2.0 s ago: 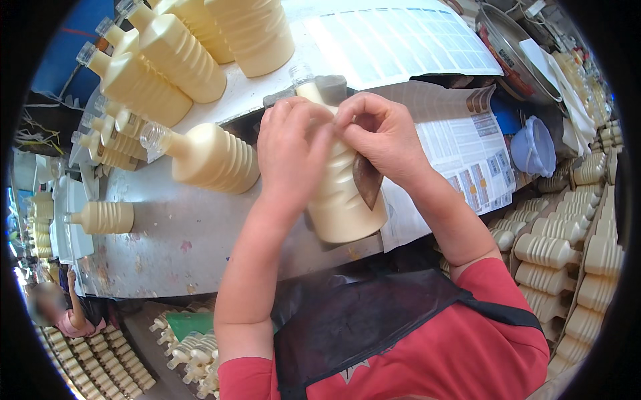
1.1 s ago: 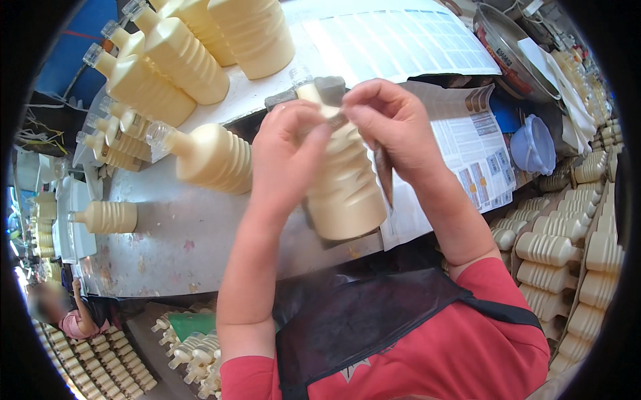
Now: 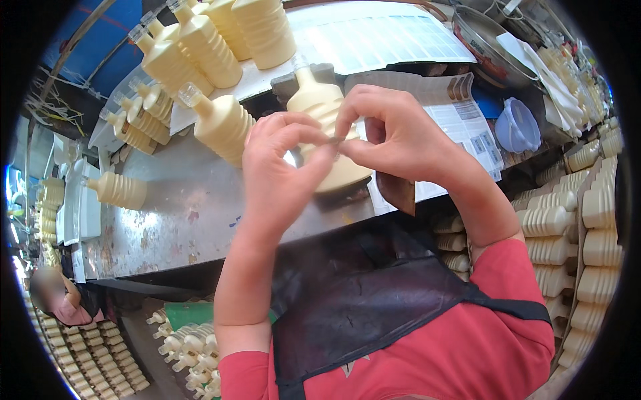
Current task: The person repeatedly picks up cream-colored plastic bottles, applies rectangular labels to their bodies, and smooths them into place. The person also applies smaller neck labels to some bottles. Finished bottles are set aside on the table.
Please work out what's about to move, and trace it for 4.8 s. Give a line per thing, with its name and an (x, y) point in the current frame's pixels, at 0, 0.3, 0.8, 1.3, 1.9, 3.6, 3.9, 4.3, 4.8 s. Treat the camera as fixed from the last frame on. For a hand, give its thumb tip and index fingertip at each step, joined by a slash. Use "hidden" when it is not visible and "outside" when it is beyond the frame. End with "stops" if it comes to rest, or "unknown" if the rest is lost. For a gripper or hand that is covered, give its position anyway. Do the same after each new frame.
flat brown scraper: (396, 188) (401, 191) (397, 196) (403, 195) (406, 193) (494, 99) (476, 124) (460, 144) (429, 168)
small crumpled clear label: (335, 143) (342, 149) (340, 151) (345, 161) (348, 160) hidden hidden hidden hidden
gold strip label: hidden hidden hidden hidden hidden hidden hidden (453, 97) (429, 111)
left hand: (328, 149)/(321, 147) (335, 158)/(328, 155) (334, 156)/(327, 157) (338, 163)/(331, 166) (338, 167)/(330, 169) (356, 136)/(367, 116) (279, 138)/(278, 121) (283, 149)/(279, 129) (287, 145)/(282, 125)
right hand: (354, 140)/(350, 130) (363, 144)/(355, 135) (359, 149)/(353, 143) (356, 166)/(350, 160) (367, 157)/(359, 149) (493, 66)/(491, 60) unknown

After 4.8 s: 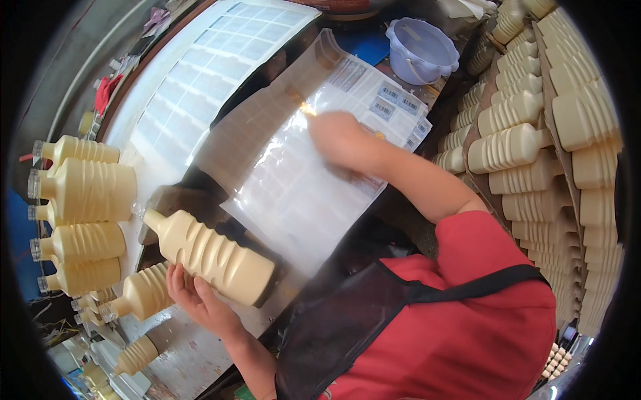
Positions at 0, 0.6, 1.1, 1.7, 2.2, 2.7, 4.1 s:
flat brown scraper: (343, 170) (363, 207) (383, 245) (243, 237) (233, 225) (253, 211) (247, 244)
gold strip label: (304, 108) (318, 178) (328, 217) (181, 241) (186, 230) stops
left hand: (195, 281)/(179, 264) (303, 271)/(300, 253) (328, 227)/(347, 226) (172, 258)/(179, 263) (176, 248)/(181, 255) (164, 255)/(165, 246) (176, 242)/(173, 228)
right hand: (323, 136)/(322, 130) (343, 216)/(330, 194) (351, 227)/(349, 226) (205, 217)/(195, 229) (203, 208)/(190, 218) (207, 188)/(197, 187) (186, 216)/(185, 212)

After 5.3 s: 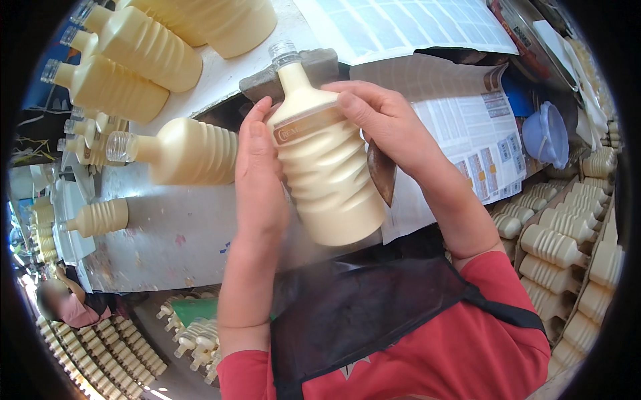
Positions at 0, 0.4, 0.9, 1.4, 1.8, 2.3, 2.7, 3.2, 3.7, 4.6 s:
cream ribbed plastic bottle: (324, 163) (326, 164) (326, 164) (334, 163) (337, 163) (334, 162) (334, 161) (332, 163) (327, 164) (327, 164)
flat brown scraper: (382, 172) (380, 173) (382, 171) (392, 164) (394, 163) (393, 164) (392, 164) (392, 162) (386, 164) (376, 171)
gold strip label: (309, 123) (311, 122) (313, 122) (328, 117) (333, 116) (332, 116) (332, 115) (328, 117) (317, 118) (312, 119)
left hand: (256, 120)/(272, 101) (271, 118)/(286, 104) (269, 121)/(286, 104) (325, 146)/(277, 110) (321, 141)/(286, 110) (294, 125)/(292, 113) (292, 126)/(291, 113) (280, 136)/(272, 111) (276, 122)/(286, 104) (271, 114)/(290, 104)
right hand: (335, 100)/(324, 91) (334, 104)/(324, 93) (339, 103)/(327, 92) (352, 99)/(337, 94) (355, 98)/(340, 91) (354, 98)/(339, 91) (353, 99)/(340, 91) (353, 99)/(339, 91) (349, 89)/(329, 87) (334, 100)/(322, 93)

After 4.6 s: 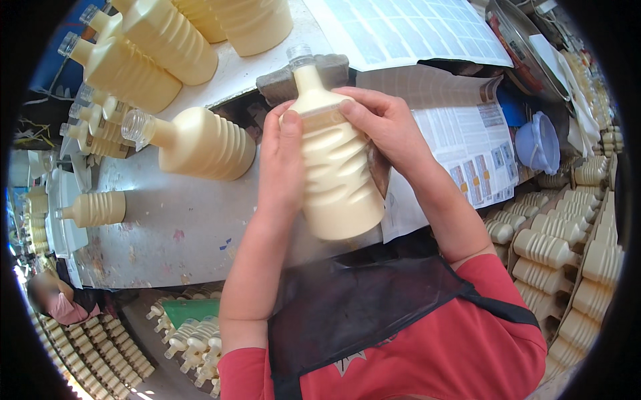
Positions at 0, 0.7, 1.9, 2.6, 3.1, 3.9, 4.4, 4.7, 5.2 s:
flat brown scraper: (379, 170) (377, 171) (386, 164) (386, 163) (386, 163) (382, 169) (379, 169) (377, 169) (348, 101)
left hand: (283, 112)/(300, 104) (271, 114)/(296, 103) (335, 141)/(286, 103) unknown
right hand: (343, 101)/(331, 95) (337, 103)/(325, 97) (348, 103)/(334, 98) (349, 103)/(335, 98) (348, 101)/(333, 94) (341, 103)/(330, 94) (341, 103)/(326, 96) (345, 96)/(327, 98) (355, 101)/(357, 77)

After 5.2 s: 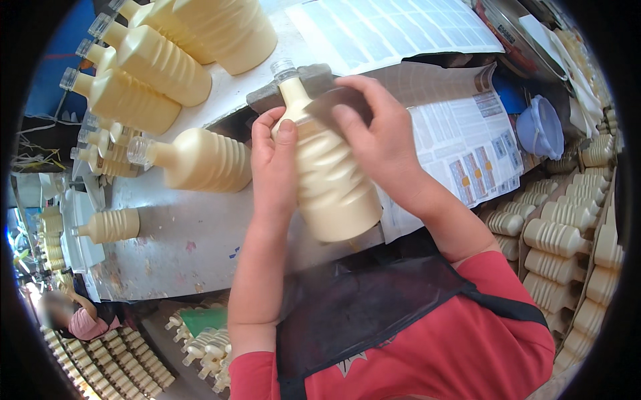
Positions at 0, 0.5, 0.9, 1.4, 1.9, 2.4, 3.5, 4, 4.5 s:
cream ribbed plastic bottle: (325, 168) (326, 166) (328, 169) (329, 140) (335, 168) (326, 166) (333, 167) (328, 168) (329, 192)
flat brown scraper: (335, 108) (360, 102) (300, 130) (311, 109) (321, 92) (346, 87) (336, 90) (349, 84) (340, 85)
gold strip label: (309, 129) (311, 126) (295, 133) (321, 124) (314, 127) (311, 129) (314, 128) (313, 127) (305, 128)
left hand: (286, 120)/(284, 110) (275, 127)/(289, 110) (257, 128)/(294, 107) (241, 136)/(293, 107) (296, 123)/(298, 110) (254, 131)/(286, 109) (273, 126)/(294, 110) (269, 127)/(291, 109) (244, 135)/(282, 108)
right hand: (342, 107)/(342, 83) (360, 104)/(359, 82) (323, 155)/(309, 141) (299, 183)/(283, 171) (328, 83)/(324, 60) (351, 79)/(350, 57) (345, 83)/(345, 58) (350, 78)/(350, 57) (273, 118)/(275, 93)

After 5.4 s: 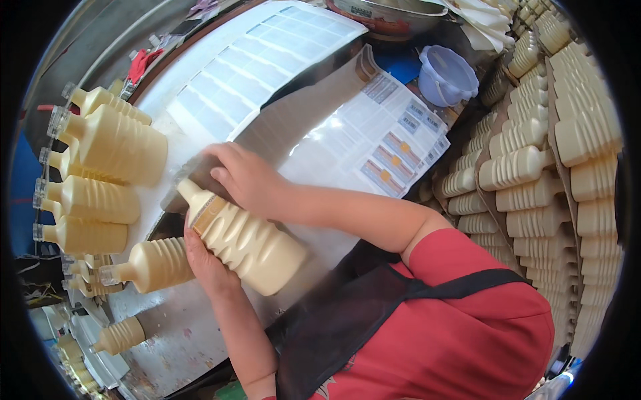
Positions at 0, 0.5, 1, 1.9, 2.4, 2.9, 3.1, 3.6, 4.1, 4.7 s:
flat brown scraper: (208, 172) (260, 166) (405, 223) (418, 215) (406, 255) (337, 267) (339, 276) (336, 260) (348, 244) (337, 261)
clear rectangular label with gold square: (383, 176) (383, 176) (383, 176) (386, 181) (324, 256) (267, 261) (271, 264) (273, 259) stops
left hand: (189, 230)/(197, 209) (200, 242)/(198, 222) (235, 259)/(208, 242) (281, 281)/(224, 274) (320, 260)/(316, 248) (263, 289)/(253, 290) (270, 265)/(264, 260) (258, 293)/(250, 287) (237, 272)/(225, 257) (253, 267)/(227, 253)
right hand: (218, 173)/(207, 152) (262, 156)/(253, 142) (398, 194)/(387, 180) (398, 191)/(394, 185) (350, 240)/(341, 239) (299, 252)/(293, 259) (296, 259)/(288, 263) (298, 245)/(293, 252) (296, 225)/(293, 215) (282, 252)/(278, 224)

